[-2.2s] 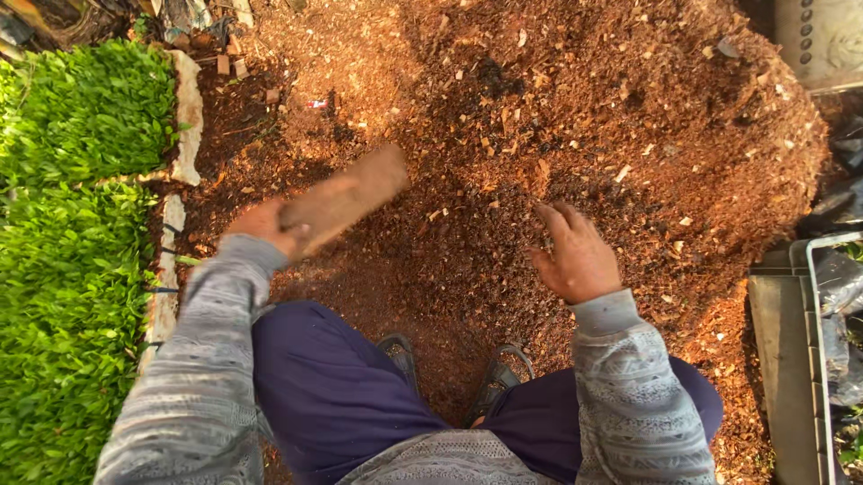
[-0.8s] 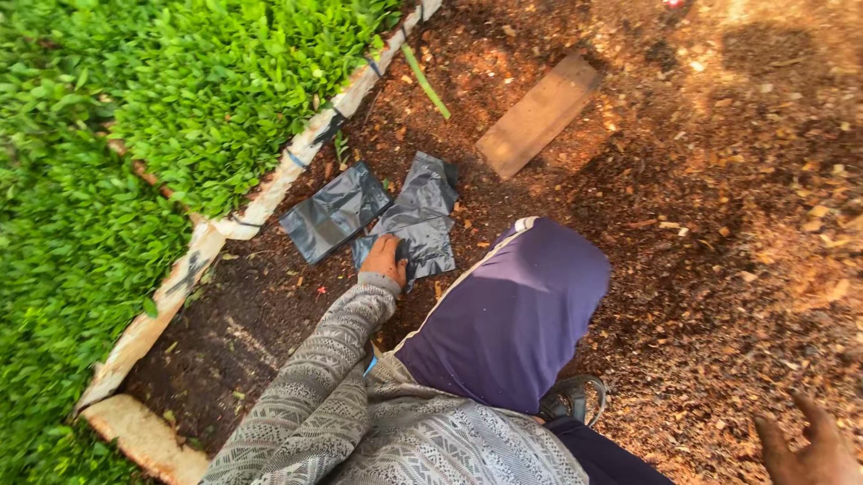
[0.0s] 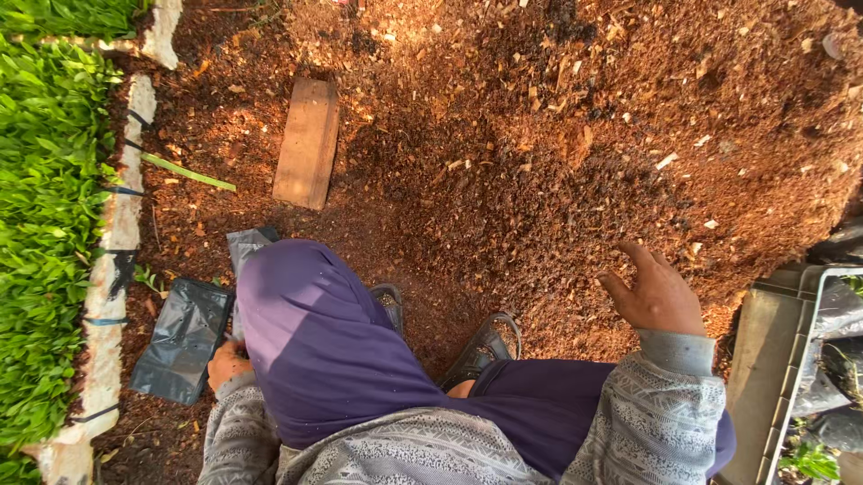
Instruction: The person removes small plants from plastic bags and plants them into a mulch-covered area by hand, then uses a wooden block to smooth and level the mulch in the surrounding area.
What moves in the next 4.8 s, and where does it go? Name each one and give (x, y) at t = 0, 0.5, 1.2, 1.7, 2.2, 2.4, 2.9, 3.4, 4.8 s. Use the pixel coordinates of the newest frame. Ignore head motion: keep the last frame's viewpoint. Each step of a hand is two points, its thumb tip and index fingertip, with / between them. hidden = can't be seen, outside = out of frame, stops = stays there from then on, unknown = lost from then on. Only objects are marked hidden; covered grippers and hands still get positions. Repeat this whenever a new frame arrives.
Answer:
black plastic planting bag: (239, 327) (276, 134) (444, 236) (479, 274) (472, 258) (467, 253) (443, 228) (424, 243) (444, 282)
left hand: (252, 339)/(241, 341) (246, 187)/(232, 176) (399, 199)/(395, 207) (480, 266)/(474, 259) (451, 243)/(453, 239) (438, 232)/(440, 225) (477, 285)/(480, 277) (448, 244)/(440, 247) (415, 278)/(425, 268)
right hand: (599, 274)/(622, 242) (487, 325)/(497, 279) (475, 268)/(471, 269) (492, 256)/(487, 259) (499, 272)/(513, 250) (499, 274)/(515, 244) (494, 262)/(494, 252) (458, 286)/(453, 270) (689, 301)/(687, 337)

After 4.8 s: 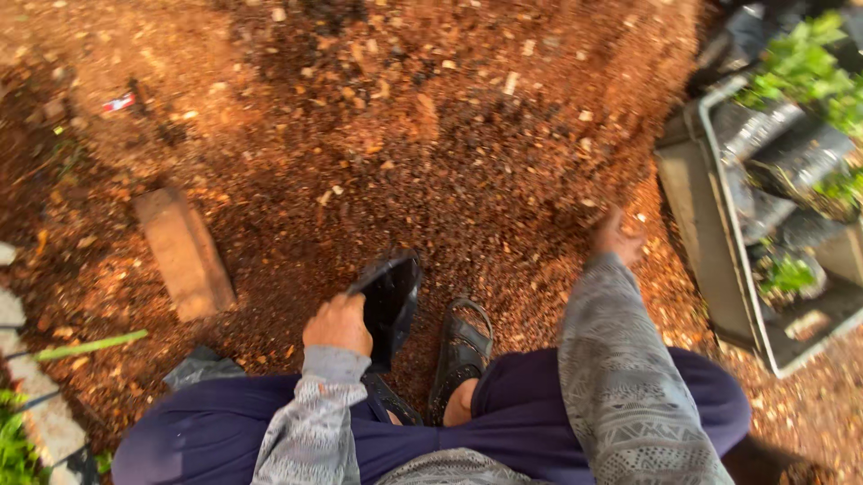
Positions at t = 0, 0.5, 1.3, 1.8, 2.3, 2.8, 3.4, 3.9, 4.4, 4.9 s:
black plastic planting bag: (387, 304) (393, 323) (384, 325) (388, 306) (389, 302) stops
left hand: (353, 317)/(360, 303) (365, 348)/(367, 330) (358, 355)/(357, 342) (374, 335)/(370, 323) (375, 339)/(370, 317) (374, 335)/(365, 306) (377, 337)/(359, 296) (364, 335)/(355, 290) (369, 335)/(355, 286) (368, 331)/(352, 283)
right hand: (614, 195)/(635, 225) (484, 155)/(526, 162) (397, 243)/(391, 185) (414, 226)/(413, 193) (379, 285)/(374, 269) (449, 255)/(410, 233) (380, 289)/(372, 257) (428, 236)/(435, 166) (439, 259)/(436, 219) (455, 226)/(480, 206)

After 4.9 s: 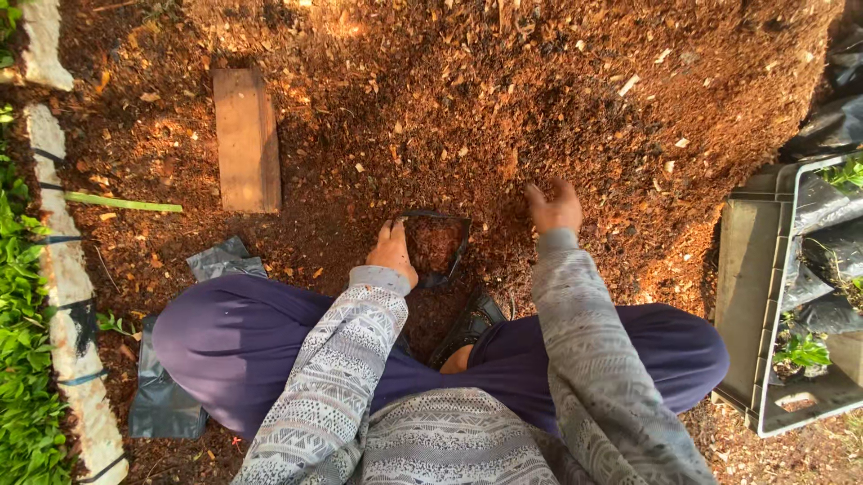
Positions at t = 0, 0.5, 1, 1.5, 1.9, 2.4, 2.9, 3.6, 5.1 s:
black plastic planting bag: (434, 247) (436, 247) (436, 235) (432, 247) (439, 244) (430, 253) (394, 273) (435, 239) (439, 216)
left hand: (403, 273)/(397, 222) (412, 272)/(402, 221) (413, 265)/(402, 221) (414, 275)/(400, 229) (413, 261)/(405, 219) (400, 283)/(397, 246) (379, 297)/(381, 249) (412, 247)/(394, 199) (406, 202)/(401, 215)
right hand: (515, 194)/(543, 182) (496, 240)/(520, 205) (422, 254)/(414, 233) (467, 222)/(413, 193) (480, 235)/(473, 202) (417, 222)/(414, 221) (466, 273)/(432, 244) (442, 218)/(444, 167) (467, 211)/(488, 202)

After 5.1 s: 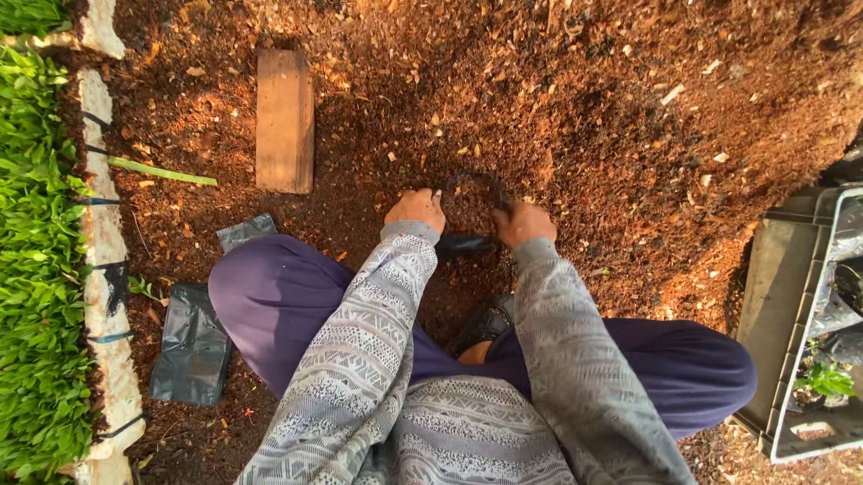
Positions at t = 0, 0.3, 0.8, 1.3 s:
left hand: (437, 196)/(429, 209) (440, 187)/(433, 202) (485, 225)/(469, 203) (466, 227)/(459, 215)
right hand: (496, 210)/(519, 203) (521, 212)/(529, 211) (504, 219)/(509, 225) (499, 217)/(511, 220)

